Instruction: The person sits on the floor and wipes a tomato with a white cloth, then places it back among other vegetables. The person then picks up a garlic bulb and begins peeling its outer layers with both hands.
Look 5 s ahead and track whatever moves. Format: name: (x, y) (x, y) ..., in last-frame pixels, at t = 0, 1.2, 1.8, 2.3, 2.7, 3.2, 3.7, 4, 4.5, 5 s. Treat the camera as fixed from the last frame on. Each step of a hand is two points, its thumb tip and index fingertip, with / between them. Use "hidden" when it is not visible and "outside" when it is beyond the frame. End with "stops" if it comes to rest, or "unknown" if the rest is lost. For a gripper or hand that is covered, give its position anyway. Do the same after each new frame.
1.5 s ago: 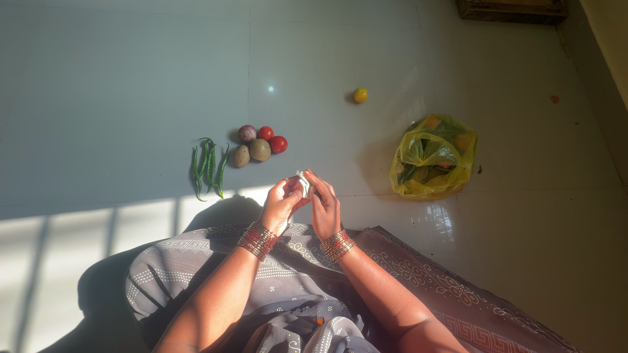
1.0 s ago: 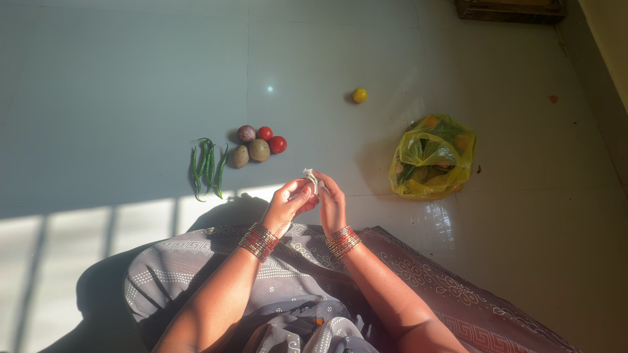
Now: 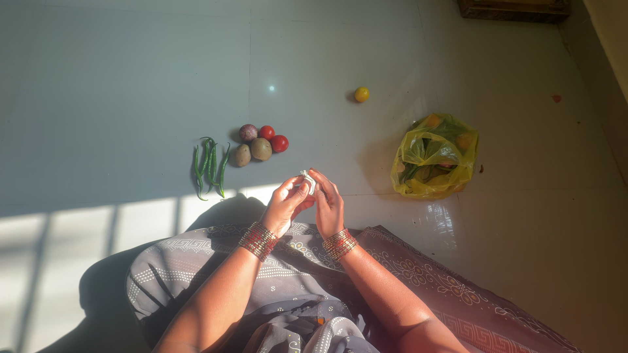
small white cloth: (308, 180) (305, 182) (312, 179) (322, 181) (310, 182) (312, 180) (316, 189) (309, 184) (304, 187) (302, 184)
small pinkish onion bulb: (301, 189) (298, 189) (305, 186) (316, 194) (299, 188) (301, 189) (308, 193) (299, 191) stops
left hand: (304, 186)/(310, 179) (303, 186)/(307, 181) (306, 188)/(308, 180) (314, 193)/(320, 186) (303, 185)/(305, 177) (304, 185)/(306, 181) (313, 197)/(312, 186) (303, 186)/(304, 182) (300, 187)/(304, 187) (297, 186)/(302, 183)
right hand: (319, 189)/(312, 174) (316, 191)/(308, 175) (321, 186)/(312, 174) (331, 181)/(322, 171) (318, 190)/(311, 176) (317, 184)/(314, 170) (319, 182)/(311, 180) (310, 187)/(312, 175) (311, 195)/(304, 181) (308, 192)/(302, 180)

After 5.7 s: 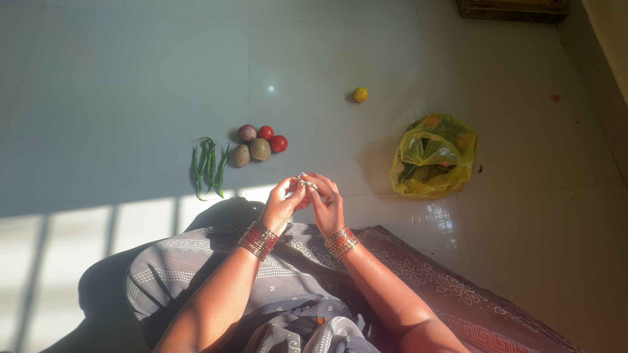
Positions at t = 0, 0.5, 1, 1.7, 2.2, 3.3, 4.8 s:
right hand: (310, 188)/(305, 178) (320, 182)/(311, 177) (311, 191)/(307, 177) (312, 193)/(308, 176) (313, 186)/(308, 174) (317, 183)/(307, 176) (321, 182)/(309, 176)

